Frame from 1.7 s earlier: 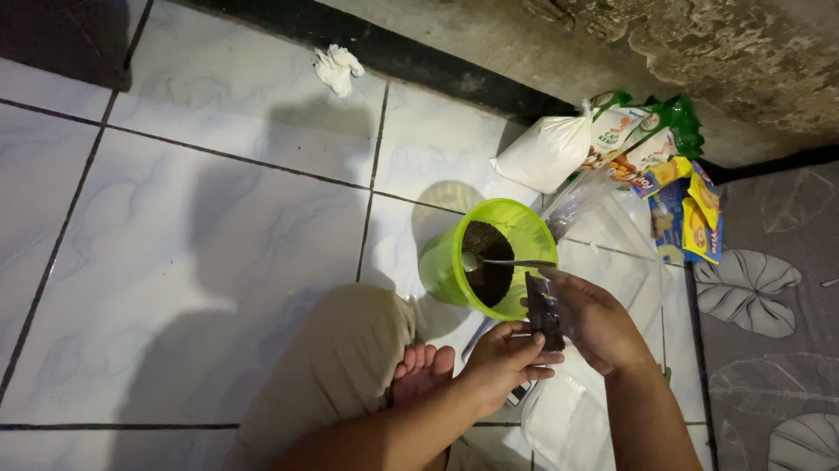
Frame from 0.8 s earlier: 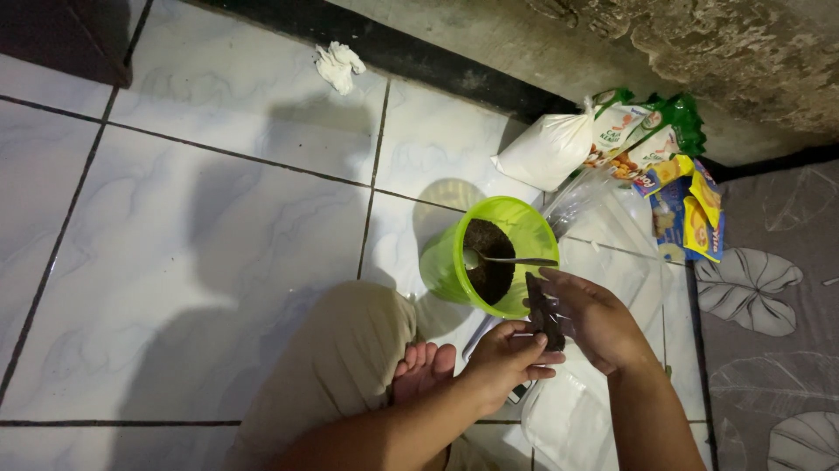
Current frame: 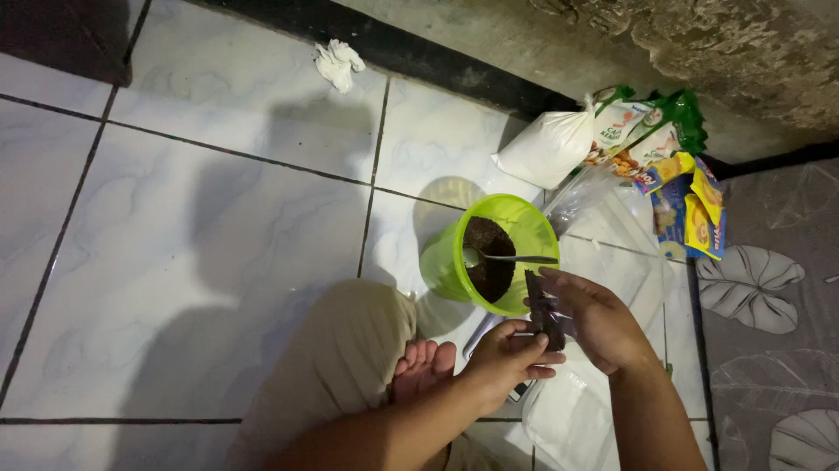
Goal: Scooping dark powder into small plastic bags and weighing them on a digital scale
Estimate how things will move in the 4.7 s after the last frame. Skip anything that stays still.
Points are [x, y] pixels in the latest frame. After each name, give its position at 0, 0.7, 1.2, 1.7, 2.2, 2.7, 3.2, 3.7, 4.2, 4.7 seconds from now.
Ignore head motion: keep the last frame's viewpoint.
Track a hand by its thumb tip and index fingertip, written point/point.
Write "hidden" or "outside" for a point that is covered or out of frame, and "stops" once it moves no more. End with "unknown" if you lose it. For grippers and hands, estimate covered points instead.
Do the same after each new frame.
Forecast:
small clear plastic bag of dark powder: [545, 310] [545, 310] [564, 346] [562, 375] [540, 322] stops
left hand: [544, 337]/[538, 331] [543, 337]/[537, 330] [545, 346]/[539, 326] [526, 342]/[529, 337] [530, 353]/[531, 359] [523, 467]/[511, 442] outside outside outside/[501, 468] outside/[504, 465]
right hand: [552, 285]/[536, 276] [555, 284]/[535, 276] [617, 369]/[610, 339] [611, 384]/[597, 375] [573, 331]/[563, 323] [585, 386]/[590, 373] [567, 462]/[564, 447] [579, 460]/[574, 439] stops

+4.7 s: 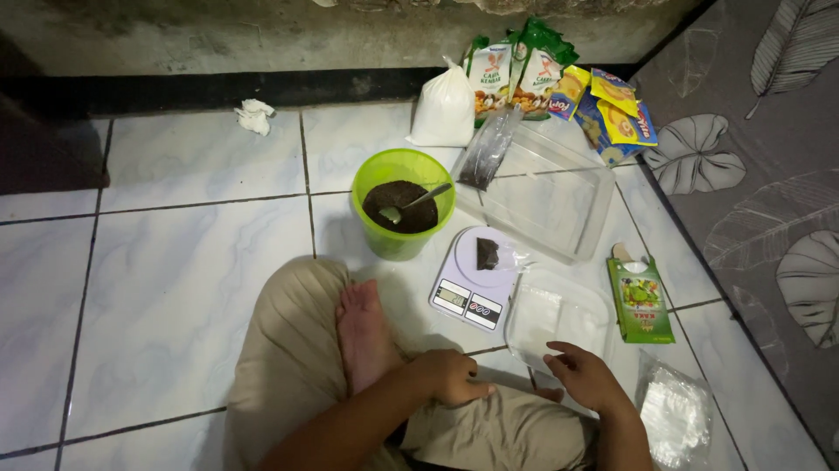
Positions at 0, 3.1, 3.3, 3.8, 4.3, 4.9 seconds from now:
small clear plastic bag of dark powder: [493, 255] [486, 172] [488, 165] stops
right hand: [547, 358]/[547, 347] [476, 189]/[481, 189] [529, 237]/[540, 220] [600, 349]/[607, 346] [586, 320]/[601, 321] [561, 333]/[570, 331]

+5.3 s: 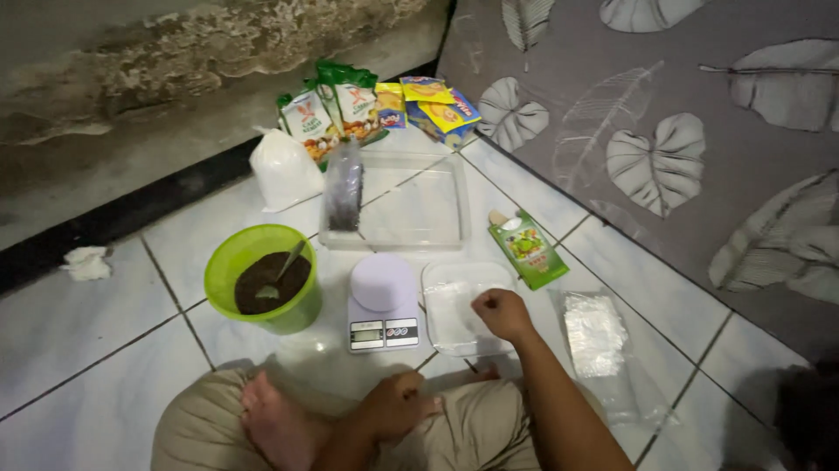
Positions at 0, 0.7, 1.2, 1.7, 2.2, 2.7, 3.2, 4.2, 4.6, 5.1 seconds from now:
small clear plastic bag: [475, 307] [417, 350] [409, 355] [408, 354] [400, 356] [414, 373] [411, 370] [190, 255] [183, 266] [176, 272]
left hand: [438, 397]/[422, 388] [404, 356]/[397, 357] [405, 357]/[393, 341] [401, 352]/[392, 344] [410, 357]/[389, 340] [411, 367]/[412, 358] [406, 362]/[406, 358] [187, 266]/[166, 261] [173, 273]/[159, 270] [166, 273]/[151, 269]
right hand: [478, 306]/[476, 310] [430, 338]/[430, 321] [428, 358]/[426, 330] [425, 347]/[431, 335] [420, 362]/[416, 362] [425, 363]/[418, 370] [419, 369]/[416, 365] [314, 278]/[305, 268] [291, 271]/[295, 275] [295, 263]/[304, 271]

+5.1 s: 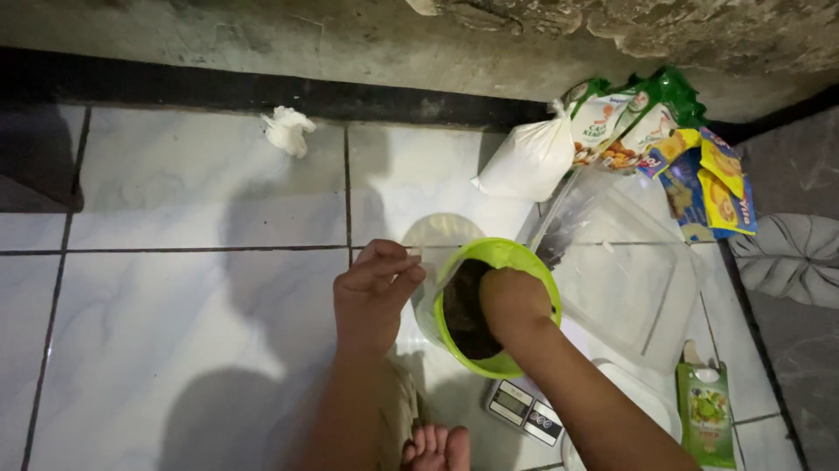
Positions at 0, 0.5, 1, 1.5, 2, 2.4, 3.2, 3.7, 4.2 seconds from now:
small clear plastic bag: [442, 281] [451, 283] [484, 303] [496, 304] [508, 307] [505, 308] [493, 292] [487, 301] [491, 304]
metal spoon: [476, 306] [474, 310] [527, 316] [570, 313] [549, 308] [584, 300] [472, 317] [498, 322] [565, 322]
left hand: [426, 271]/[418, 259] [438, 275]/[431, 263] [458, 293]/[461, 289] [474, 304]/[488, 304] [503, 296]/[493, 310] [498, 294]/[497, 299] [472, 277]/[470, 270] [470, 279]/[473, 271] [477, 288]/[481, 285]
right hand: [502, 292]/[503, 306] [474, 315]/[475, 314] [536, 330]/[527, 321] [589, 326]/[571, 321] [561, 319]/[564, 328] [628, 316]/[631, 337] [475, 325]/[483, 323] [501, 327]/[520, 332] [589, 335]/[566, 337]

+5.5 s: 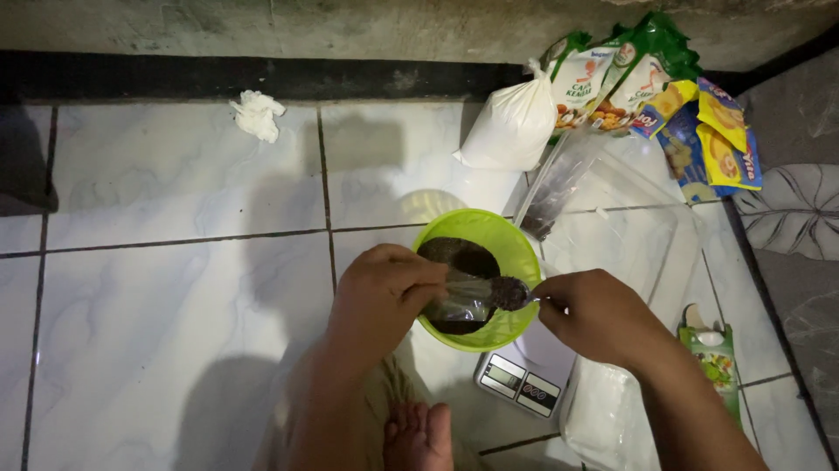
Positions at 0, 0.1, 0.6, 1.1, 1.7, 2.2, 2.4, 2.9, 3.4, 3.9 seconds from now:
small clear plastic bag: [464, 297] [463, 298] [467, 298] [475, 283] [464, 274] [477, 289] [482, 300] [489, 296] [588, 360] [574, 362]
metal spoon: [530, 297] [536, 296] [531, 304] [498, 286] [490, 277] [485, 271] stops
left hand: [436, 275]/[448, 263] [438, 278]/[448, 264] [446, 285]/[451, 268] [459, 271]/[465, 253] [441, 263]/[434, 248] [486, 280]/[485, 261] [448, 274]/[460, 252] [413, 242]/[420, 231] [350, 215]/[370, 218] [354, 241]/[373, 241]
right hand: [541, 306]/[532, 303] [551, 309]/[539, 305] [557, 320]/[537, 319] [551, 294]/[549, 316] [514, 278]/[511, 280] [504, 293]/[491, 254] [519, 277]/[495, 267] [525, 282]/[488, 282] [637, 344]/[601, 339] [627, 366]/[607, 358]

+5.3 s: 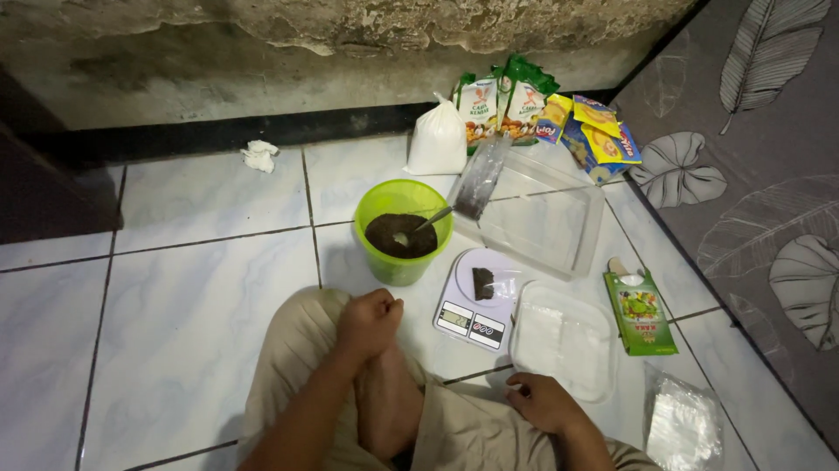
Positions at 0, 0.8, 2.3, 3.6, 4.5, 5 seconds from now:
small clear plastic bag: [493, 284] [474, 269] [391, 223] [395, 224] [408, 232] [459, 252]
left hand: [398, 304]/[390, 318] [409, 308]/[404, 302] [422, 247]/[440, 249] [425, 251]/[435, 254] [418, 250]/[415, 227] [414, 255]/[418, 246]
right hand: [506, 391]/[507, 385] [508, 274]/[508, 274] [430, 215]/[420, 216] [434, 214]/[425, 218] [476, 239]/[475, 239] [502, 262]/[503, 262]

